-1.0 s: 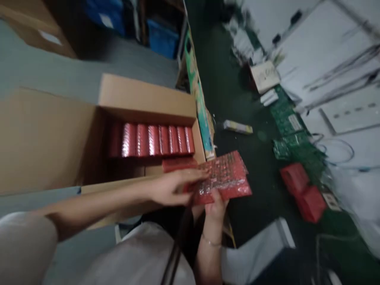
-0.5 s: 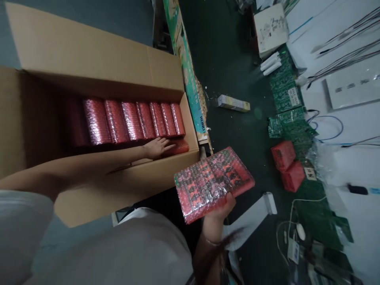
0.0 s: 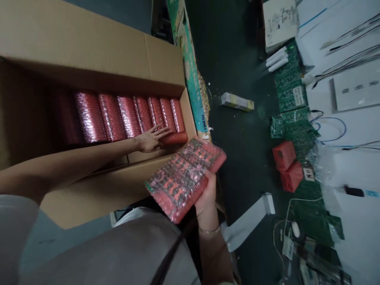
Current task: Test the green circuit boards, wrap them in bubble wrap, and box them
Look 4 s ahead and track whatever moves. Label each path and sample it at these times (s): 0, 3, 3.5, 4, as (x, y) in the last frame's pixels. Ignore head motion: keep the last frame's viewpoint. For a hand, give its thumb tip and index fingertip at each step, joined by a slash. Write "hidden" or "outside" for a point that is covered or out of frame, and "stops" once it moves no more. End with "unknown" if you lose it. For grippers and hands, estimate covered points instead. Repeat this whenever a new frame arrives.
red bubble-wrapped circuit board packet: (186, 179) (209, 165) hidden hidden
right hand: (201, 164)/(193, 162) (229, 230)/(217, 214) (273, 268)/(264, 253) (262, 262)/(255, 254)

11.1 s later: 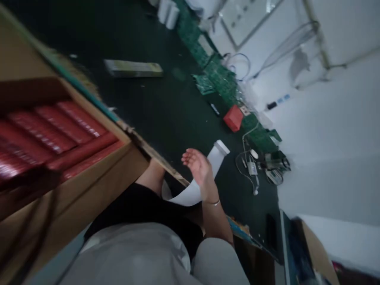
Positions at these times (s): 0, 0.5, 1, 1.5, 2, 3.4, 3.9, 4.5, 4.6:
red bubble-wrapped circuit board packet: (233, 119) (233, 119) (229, 116) (220, 110) outside hidden outside outside outside
right hand: (195, 150)/(190, 151) (241, 121)/(239, 126) unknown

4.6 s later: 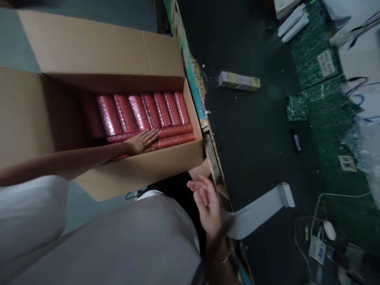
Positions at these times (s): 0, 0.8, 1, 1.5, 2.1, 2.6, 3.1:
left hand: (155, 148)/(159, 135) (135, 137)/(128, 121) (126, 135)/(116, 120) (130, 136)/(124, 123) (146, 142)/(148, 130) (116, 137)/(114, 125) (136, 129)/(137, 118)
right hand: (195, 192)/(198, 178) (208, 215)/(207, 201) (210, 215)/(209, 201) (213, 218)/(210, 203) (214, 218)/(210, 202) (222, 221)/(219, 206) (221, 220)/(219, 205)

